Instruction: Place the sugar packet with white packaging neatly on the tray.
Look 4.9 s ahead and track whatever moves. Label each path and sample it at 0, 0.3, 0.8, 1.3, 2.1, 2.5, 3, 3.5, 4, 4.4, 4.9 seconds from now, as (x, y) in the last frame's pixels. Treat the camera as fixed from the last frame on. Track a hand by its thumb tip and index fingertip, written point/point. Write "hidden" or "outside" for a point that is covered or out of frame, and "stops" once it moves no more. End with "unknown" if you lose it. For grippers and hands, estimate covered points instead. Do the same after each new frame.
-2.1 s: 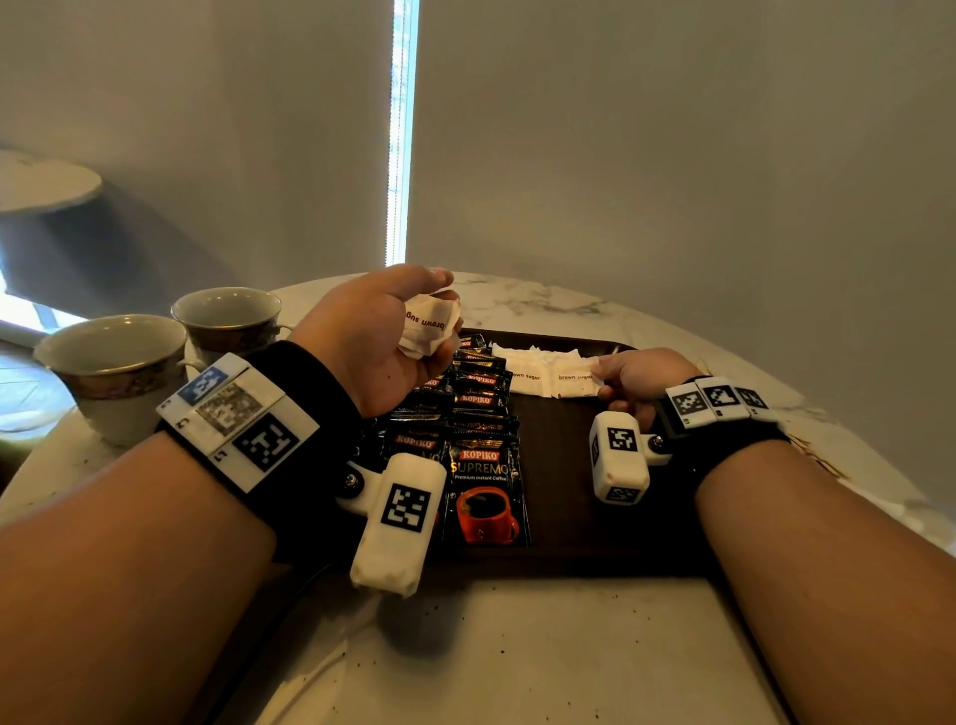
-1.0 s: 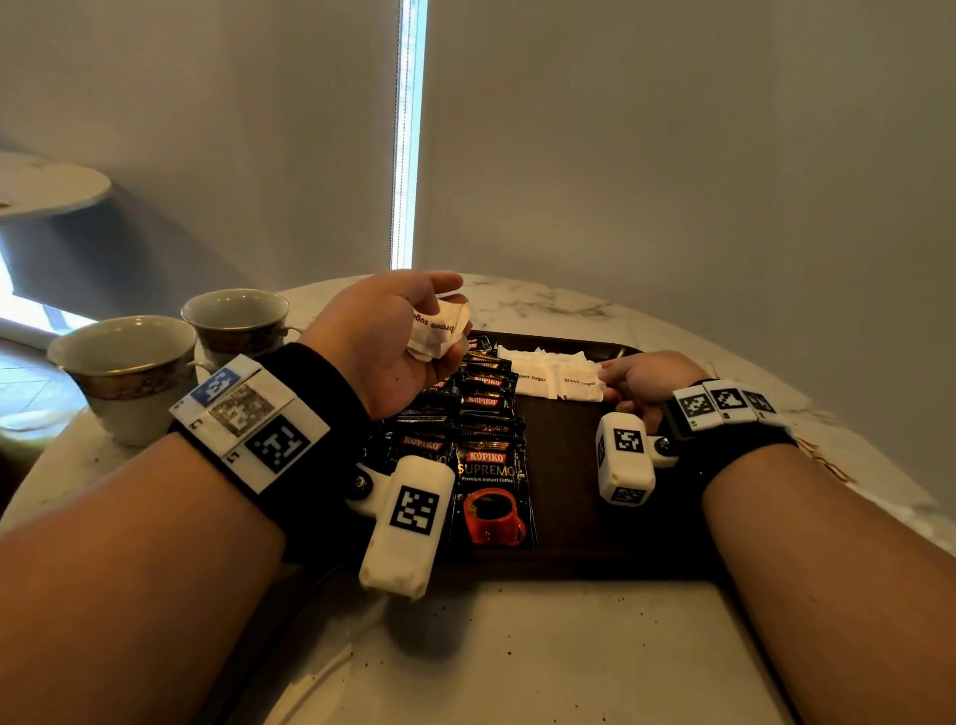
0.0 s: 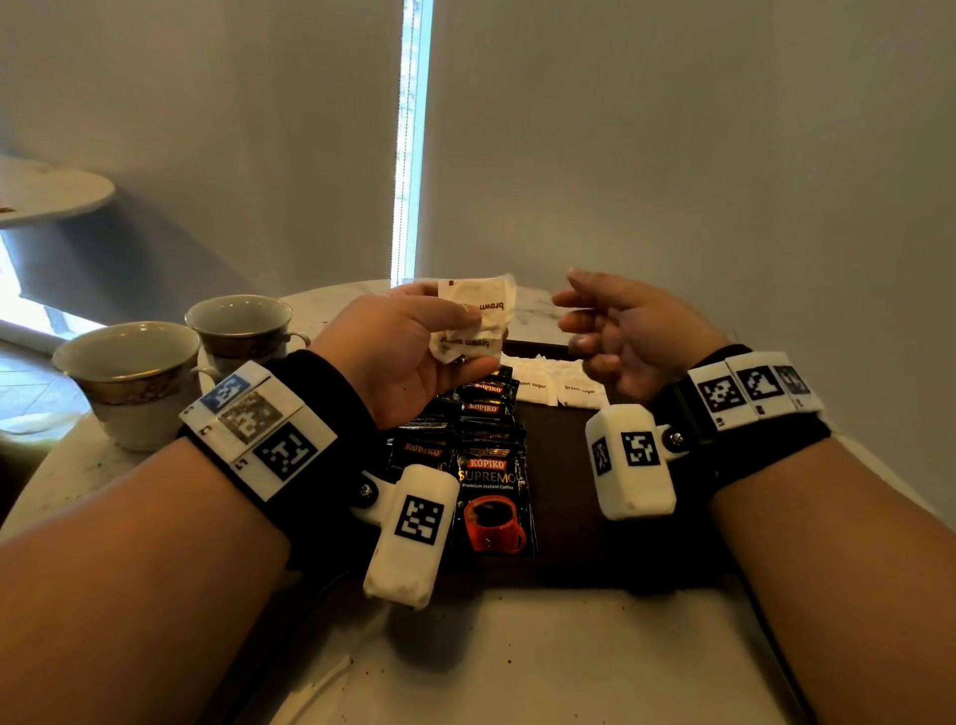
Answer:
white sugar packet: (478, 305) (488, 297) (517, 317) (505, 332) (554, 306) (546, 378) (539, 388) stops
white sugar packet: (463, 342) (453, 345) (449, 349) (449, 349) (436, 337) (433, 337) (435, 337) (437, 336) (438, 337) (441, 337) (446, 334)
left hand: (477, 322)/(481, 301) (488, 312)/(477, 298) (491, 291)/(487, 307) (487, 302)/(484, 305) (457, 293)/(464, 306) (449, 293)/(460, 299) (452, 295)/(462, 296) (449, 297)/(463, 293) (448, 300)/(465, 295) (442, 313)/(464, 293) (439, 321)/(463, 294)
right hand: (567, 276)/(558, 305) (501, 314)/(506, 316) (524, 284)/(516, 287) (513, 290)/(502, 300) (566, 311)/(560, 316) (574, 386)/(564, 385) (556, 390)/(554, 380) (561, 395)/(554, 382) (556, 400)/(555, 382) (564, 391)/(556, 385) (570, 389)/(563, 383)

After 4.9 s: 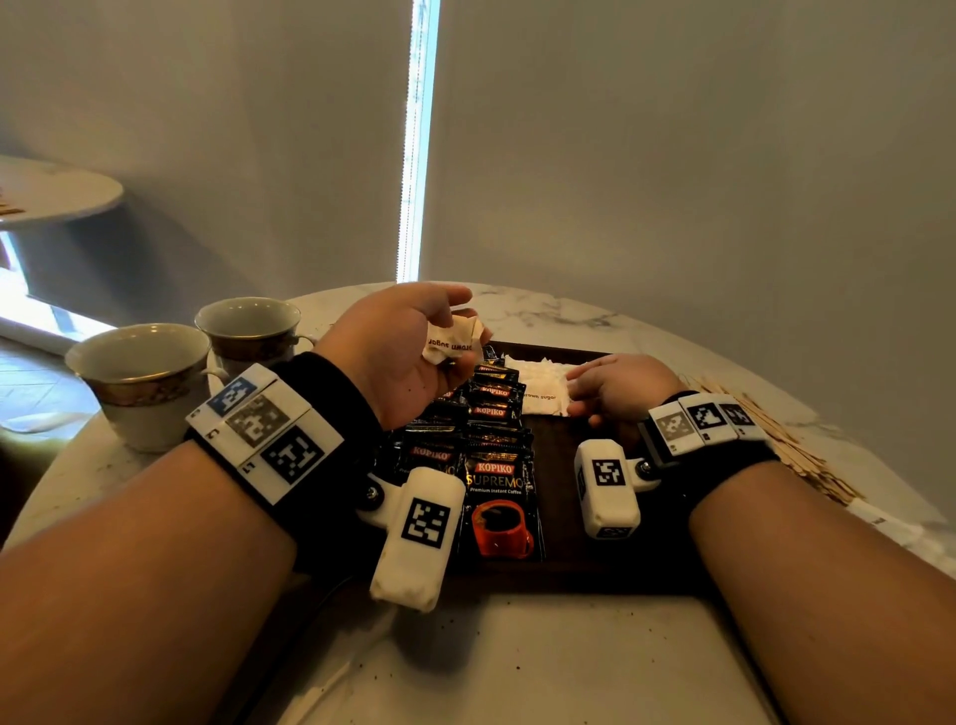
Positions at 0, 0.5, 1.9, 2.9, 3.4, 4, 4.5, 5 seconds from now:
white sugar packet: (454, 338) (478, 333) (498, 337) (515, 326) (601, 378) (592, 396) stops
left hand: (447, 325)/(471, 298) (473, 326)/(481, 296) (493, 321)/(501, 320) (487, 296)/(489, 306) (476, 291)/(479, 298) stops
right hand: (576, 393)/(569, 387) (572, 328)/(568, 339) (520, 327)/(517, 316) (535, 306)/(533, 303) (613, 364)/(603, 367) (600, 381)/(590, 382) (613, 383)/(603, 384) (595, 366)/(587, 383)

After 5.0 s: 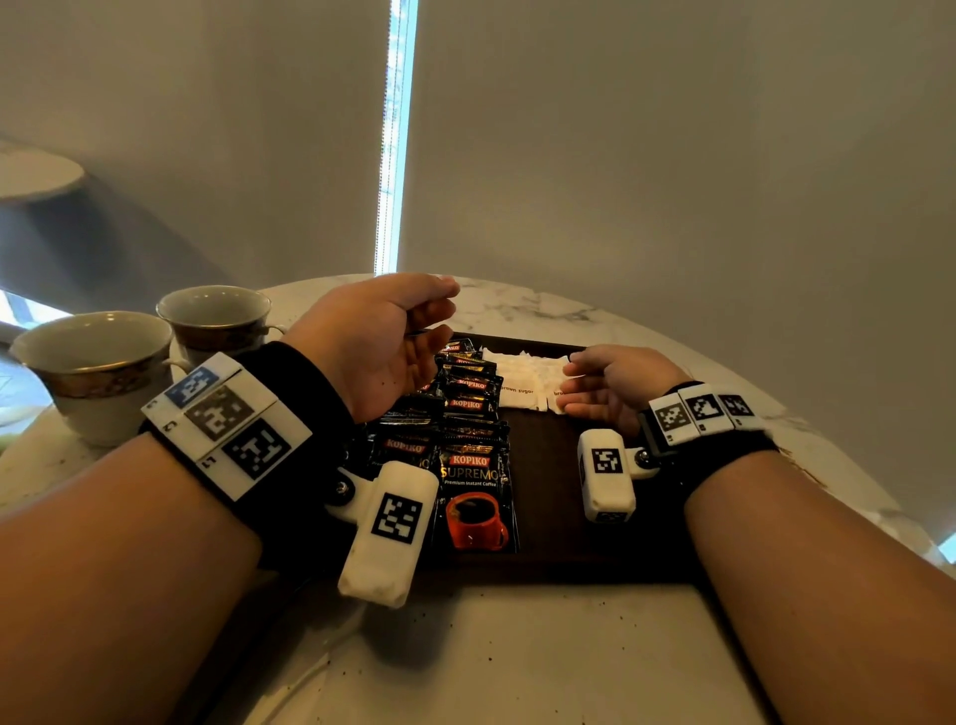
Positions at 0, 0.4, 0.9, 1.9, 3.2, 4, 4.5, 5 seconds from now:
bunch of white sugar packets: hidden hidden (884, 574) (907, 607) (884, 523) (467, 323) (498, 393) (519, 404)
left hand: (454, 282)/(460, 289) (459, 276)/(467, 283) (520, 286)/(523, 297) (544, 325)/(552, 340) (543, 330)/(560, 355) (484, 271)/(530, 301) (518, 354)/(545, 383) (539, 367)/(577, 387)
right hand: (572, 359)/(564, 377) (584, 291)/(578, 303) (786, 409)/(786, 418) (845, 601)/(844, 524) (871, 526)/(851, 501) (469, 349)/(438, 318) (492, 427)/(517, 357) (493, 454)/(520, 349)

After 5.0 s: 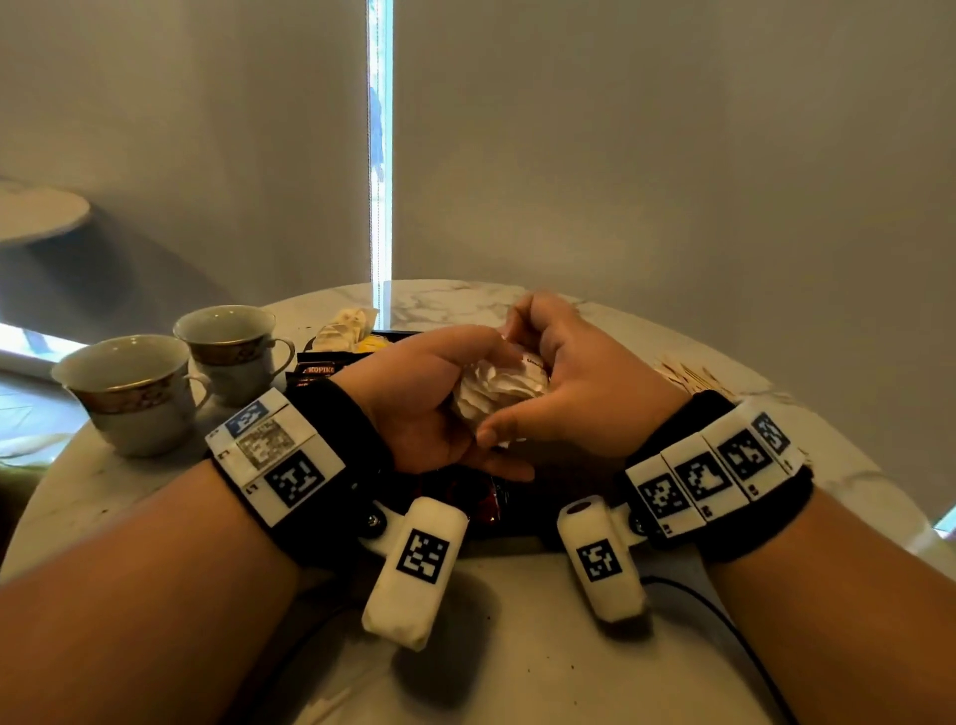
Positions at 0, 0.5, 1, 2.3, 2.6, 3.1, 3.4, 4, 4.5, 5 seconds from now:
bunch of white sugar packets: (497, 392) (512, 366) (509, 368) (525, 338) (510, 365) (481, 342) (474, 342) (467, 348) (473, 354) (473, 357)
white sugar packet: hidden hidden hidden hidden hidden (504, 305) (504, 306) (523, 307) (525, 321) (511, 315)
left hand: (518, 359)/(554, 375) (493, 353)/(550, 377) (484, 361)/(520, 368) (508, 308)/(540, 340) (533, 340)/(562, 342) (496, 314)/(503, 308) (498, 309)/(508, 311) (478, 327)/(491, 296) (496, 303)/(500, 318) (492, 311)/(492, 317)
right hand: (479, 438)/(500, 344) (498, 372)/(536, 330) (491, 396)/(519, 345) (510, 376)/(537, 317) (486, 386)/(504, 336) (517, 321)/(526, 324) (508, 333)/(518, 334) (524, 326)/(523, 319) (529, 323)/(520, 298) (521, 333)/(518, 320)

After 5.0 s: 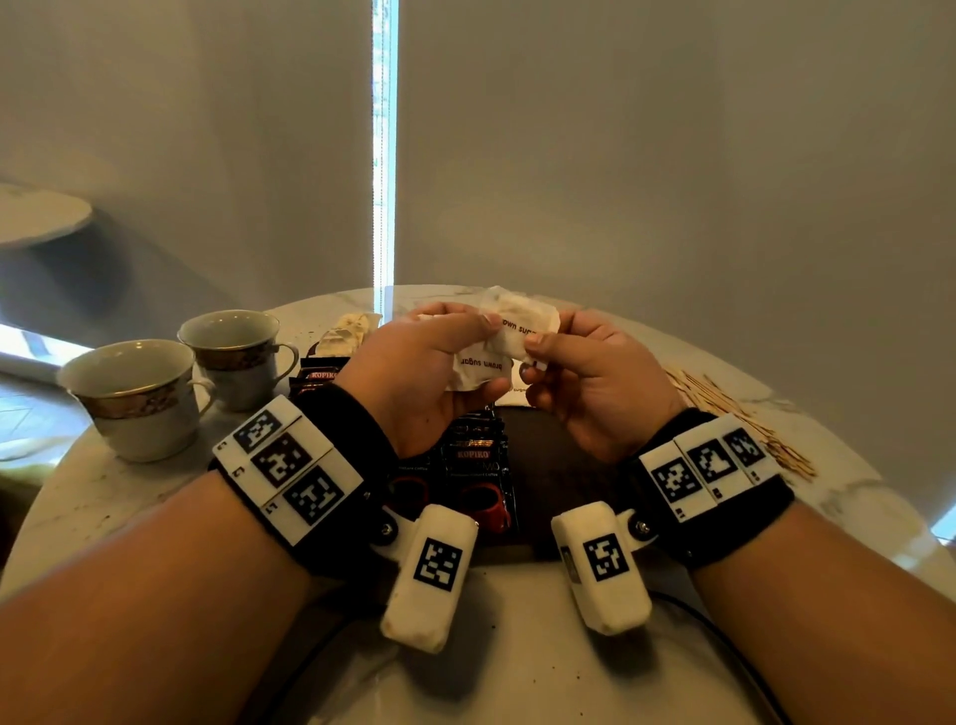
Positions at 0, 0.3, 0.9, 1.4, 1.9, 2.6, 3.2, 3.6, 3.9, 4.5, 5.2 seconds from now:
bunch of white sugar packets: (478, 363) (457, 336) (450, 331) (450, 334) (453, 337) (461, 349) (477, 359) (471, 348) (473, 362) (477, 368) (467, 355)
white sugar packet: (520, 323) (570, 313) (524, 388) (518, 394) (515, 396) (521, 403) stops
white sugar packet: hidden hidden hidden hidden hidden hidden (513, 333) (558, 326) (535, 330) (526, 329) (590, 375)
left hand: (497, 317)/(497, 323) (470, 299)/(465, 309) (459, 296)/(456, 304) (462, 298)/(459, 305) (458, 311)/(468, 307) (467, 335)/(485, 308) (493, 337)/(494, 310) (482, 345)/(487, 315) (502, 309)/(502, 333) (501, 330)/(490, 329) (485, 326)/(485, 327)
right hand: (526, 340)/(523, 327) (580, 330)/(568, 320) (544, 401)/(534, 394) (546, 405)/(534, 390) (546, 402)/(531, 385) (559, 383)/(548, 372) (514, 343)/(517, 347) (557, 331)/(549, 318) (538, 341)/(531, 311) (543, 337)/(536, 326) (608, 386)/(594, 377)

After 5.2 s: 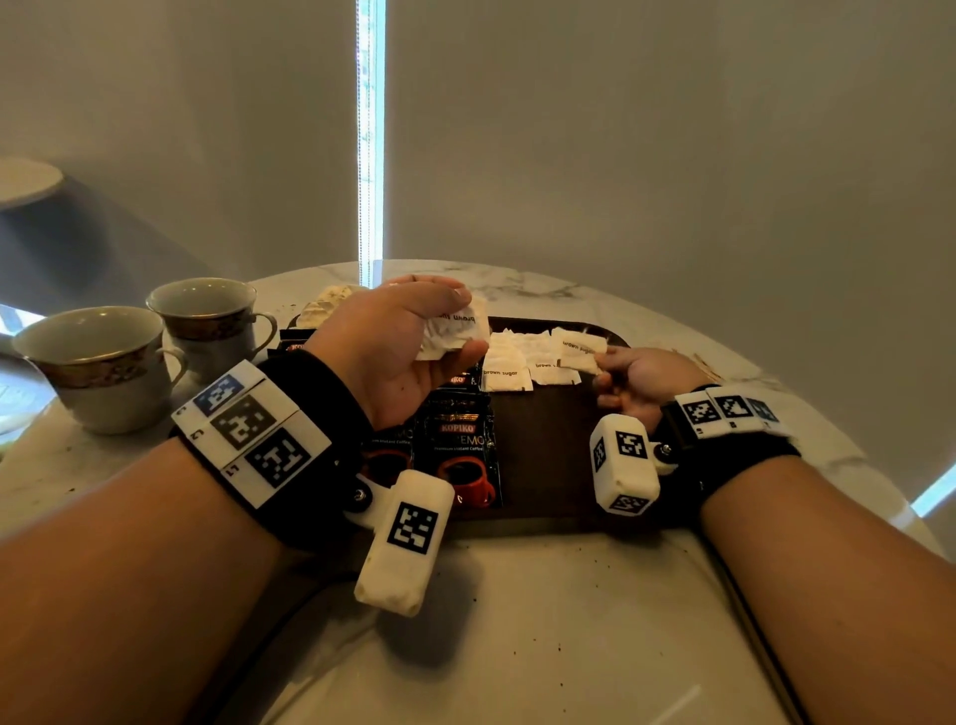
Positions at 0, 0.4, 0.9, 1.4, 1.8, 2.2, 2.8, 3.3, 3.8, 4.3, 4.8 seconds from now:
bunch of white sugar packets: (451, 326) (451, 326) (452, 331) (452, 331) (450, 330) (460, 331) (451, 340) (456, 353) (456, 340) (450, 335) (441, 322)
white sugar packet: (580, 351) (563, 368) (559, 371) (556, 372) (557, 374) (557, 374) hidden hidden hidden hidden hidden
white sugar packet: hidden hidden hidden hidden hidden (483, 315) (499, 304) (515, 334) (511, 293) (505, 294) (524, 365)
left hand: (470, 295)/(470, 296) (469, 296)/(472, 297) (471, 301)/(473, 300) (470, 297)/(470, 299) (456, 315)/(479, 297) (461, 325)/(488, 290) (476, 316)/(485, 287) (507, 300)/(502, 307) (481, 286)/(479, 289) (473, 286)/(469, 290) (458, 281)/(460, 284)
right hand: (597, 362)/(583, 353) (593, 375)/(573, 364) (592, 375)/(571, 361) (593, 379)/(573, 368) (588, 378)/(577, 365) (597, 313)/(591, 318) (522, 310)/(517, 305) (520, 299)/(506, 287) (515, 312)/(516, 304) (521, 313)/(512, 297) (549, 378)/(538, 367)

